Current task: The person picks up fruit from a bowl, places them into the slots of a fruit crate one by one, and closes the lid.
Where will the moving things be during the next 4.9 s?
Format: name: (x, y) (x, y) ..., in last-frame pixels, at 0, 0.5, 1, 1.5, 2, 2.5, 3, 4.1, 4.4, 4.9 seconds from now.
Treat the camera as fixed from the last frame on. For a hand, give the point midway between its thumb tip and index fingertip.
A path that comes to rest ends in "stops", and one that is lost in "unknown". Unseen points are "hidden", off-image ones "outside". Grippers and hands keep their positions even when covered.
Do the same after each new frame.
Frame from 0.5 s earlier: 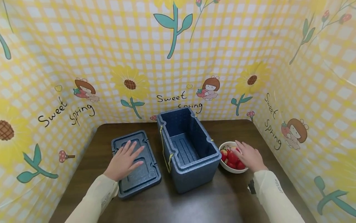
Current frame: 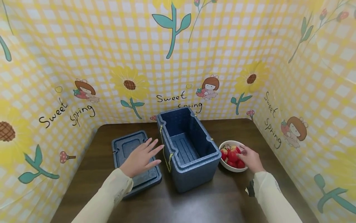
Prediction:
red strawberry: (233, 157) (233, 157) (232, 156) (233, 155) (237, 153) (236, 143) (229, 133) (204, 115) (195, 111) (182, 112)
left hand: (156, 153) (164, 152) unknown
right hand: (231, 150) (228, 154) (226, 155) (226, 156) (230, 153) (227, 143) (221, 133) (196, 116) (187, 113) (175, 113)

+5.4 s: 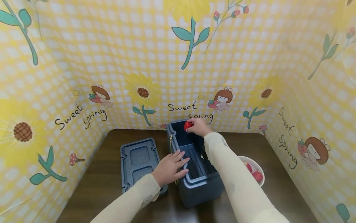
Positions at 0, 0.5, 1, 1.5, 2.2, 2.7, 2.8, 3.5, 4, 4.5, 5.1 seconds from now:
red strawberry: (188, 126) (184, 129) (183, 135) (182, 138) (180, 139) (181, 150) stops
right hand: (180, 125) (176, 130) (175, 136) (175, 138) (176, 134) (198, 123) (205, 123) (243, 142) (238, 163) (230, 166) (233, 166)

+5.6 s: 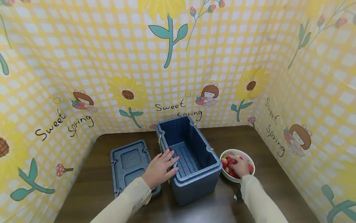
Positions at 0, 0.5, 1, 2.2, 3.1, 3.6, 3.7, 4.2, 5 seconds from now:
red strawberry with green leaves: (231, 162) (230, 161) (230, 160) (231, 136) (212, 125) (197, 122) (193, 122) (179, 126) (173, 133)
right hand: (224, 161) (222, 162) (222, 162) (222, 136) (204, 125) (189, 122) (186, 122) (173, 127) (168, 134)

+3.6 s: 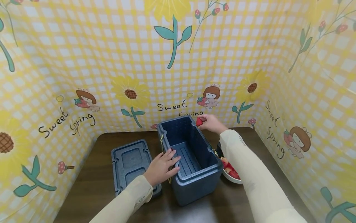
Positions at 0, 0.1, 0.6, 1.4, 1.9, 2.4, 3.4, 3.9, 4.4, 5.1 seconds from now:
red strawberry with green leaves: (199, 122) (196, 122) (182, 126) (176, 133) (177, 137) (177, 138) (186, 159) stops
right hand: (191, 122) (188, 122) (175, 127) (170, 134) (171, 138) (171, 139) (191, 132) (216, 134) (232, 144) (243, 162)

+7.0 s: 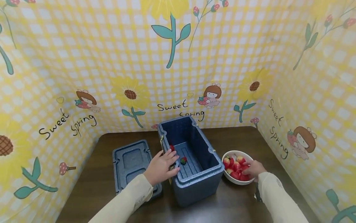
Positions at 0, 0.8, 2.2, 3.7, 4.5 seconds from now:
plump red strawberry: (245, 169) (245, 155) (215, 135) (189, 133) (176, 135)
right hand: (236, 170) (236, 155) (206, 136) (179, 133) (168, 137)

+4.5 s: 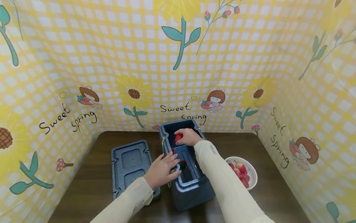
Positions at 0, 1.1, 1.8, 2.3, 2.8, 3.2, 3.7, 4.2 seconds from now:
plump red strawberry: (179, 138) (178, 145) (179, 144) (180, 151) stops
right hand: (170, 139) (171, 145) (172, 142) (187, 131) (225, 135) (230, 143) (230, 152) (231, 159)

